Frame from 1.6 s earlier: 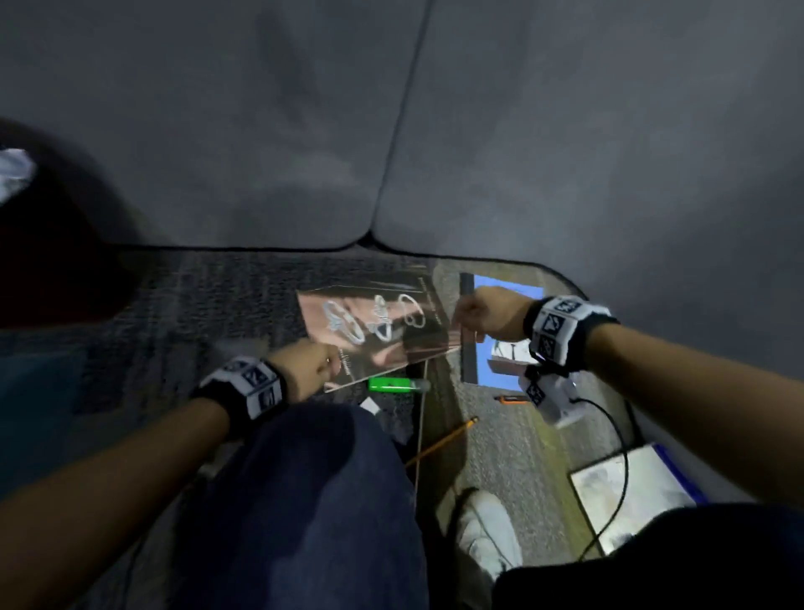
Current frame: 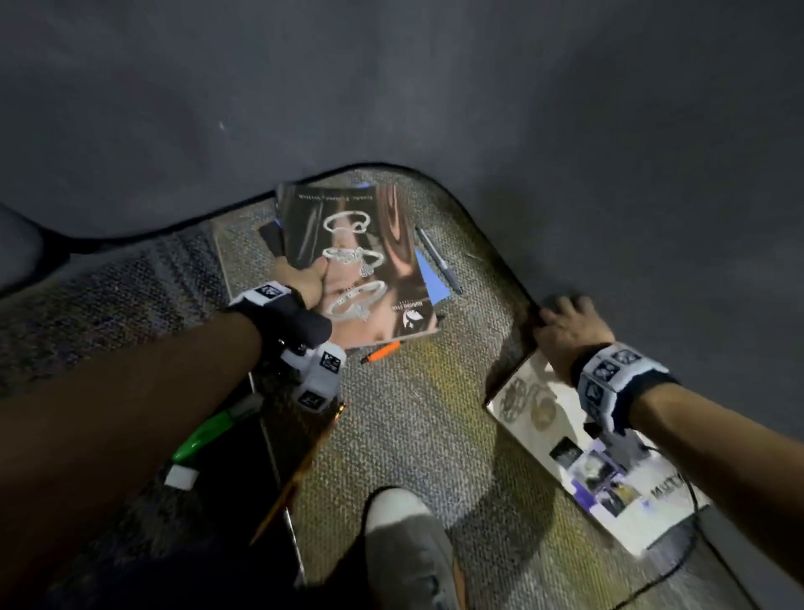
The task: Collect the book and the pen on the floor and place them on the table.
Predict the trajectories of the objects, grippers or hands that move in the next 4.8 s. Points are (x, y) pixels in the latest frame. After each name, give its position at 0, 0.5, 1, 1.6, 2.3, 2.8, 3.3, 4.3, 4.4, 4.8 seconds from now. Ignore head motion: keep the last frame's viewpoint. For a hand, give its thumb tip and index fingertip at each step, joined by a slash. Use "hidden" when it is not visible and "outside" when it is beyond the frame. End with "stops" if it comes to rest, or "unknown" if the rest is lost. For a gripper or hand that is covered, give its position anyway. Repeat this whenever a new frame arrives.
jewelry magazine with rings on cover: (356, 262) (355, 276) (355, 292) (373, 336) (228, 293) (176, 297) (120, 302) (53, 305) (61, 309) (101, 284)
white book with purple spine: (590, 453) (524, 353) (406, 178) (310, 258) (176, 270) (99, 294) (14, 320) outside outside (20, 293)
blue notebook: (430, 277) (430, 277) (430, 277) (430, 277) (243, 290) (154, 316) (43, 348) outside outside (19, 324)
silver-gray pen: (438, 260) (438, 260) (438, 260) (438, 260) (415, 261) (337, 352) (254, 474) (139, 507) (137, 492) (289, 309)
orange and black pen: (384, 351) (384, 351) (384, 351) (384, 351) (384, 351) (338, 359) (248, 484) (155, 508) (151, 502) (287, 318)
yellow pencil: (299, 473) (299, 473) (299, 473) (299, 473) (299, 473) (299, 473) (225, 467) (115, 484) (113, 479) (268, 307)
green highlighter: (214, 429) (214, 429) (214, 429) (214, 429) (214, 429) (214, 429) (214, 429) (147, 482) (145, 473) (318, 349)

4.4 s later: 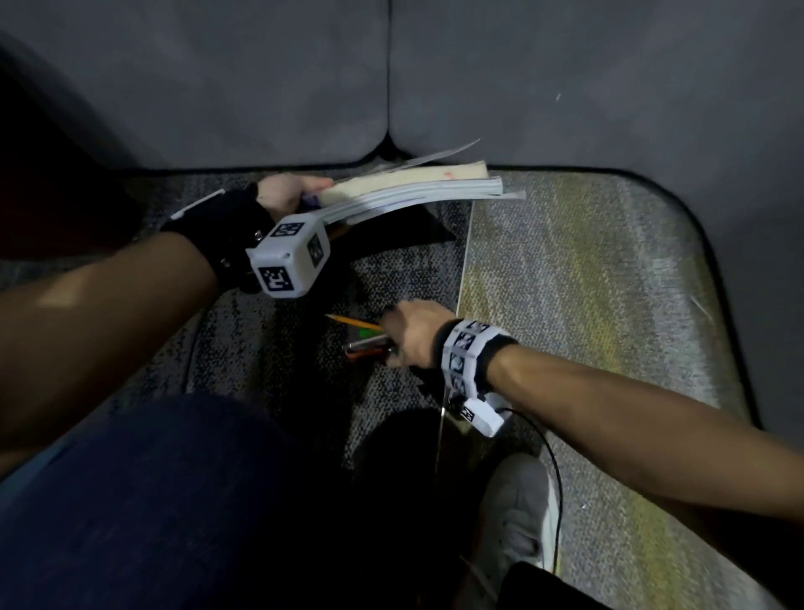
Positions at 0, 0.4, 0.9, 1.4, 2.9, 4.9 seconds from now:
jewelry magazine with rings on cover: (408, 192) (427, 186) (475, 197) outside hidden hidden
white book with purple spine: (400, 176) (410, 175) (426, 193) (379, 40) hidden hidden
blue notebook: (427, 201) (466, 187) (578, 121) hidden hidden hidden
silver-gray pen: (368, 341) (529, 268) (648, 258) outside hidden hidden
orange and black pen: (367, 353) (522, 274) (661, 262) outside hidden hidden
yellow pencil: (358, 323) (514, 258) (645, 234) outside hidden hidden
green highlighter: (369, 332) (530, 311) (682, 286) outside hidden hidden
left hand: (328, 186)/(340, 193) (337, 180)/(352, 183) (369, 170)/(401, 196) unknown
right hand: (386, 353)/(394, 338) (507, 306)/(527, 307) (667, 311)/(690, 300) outside unknown

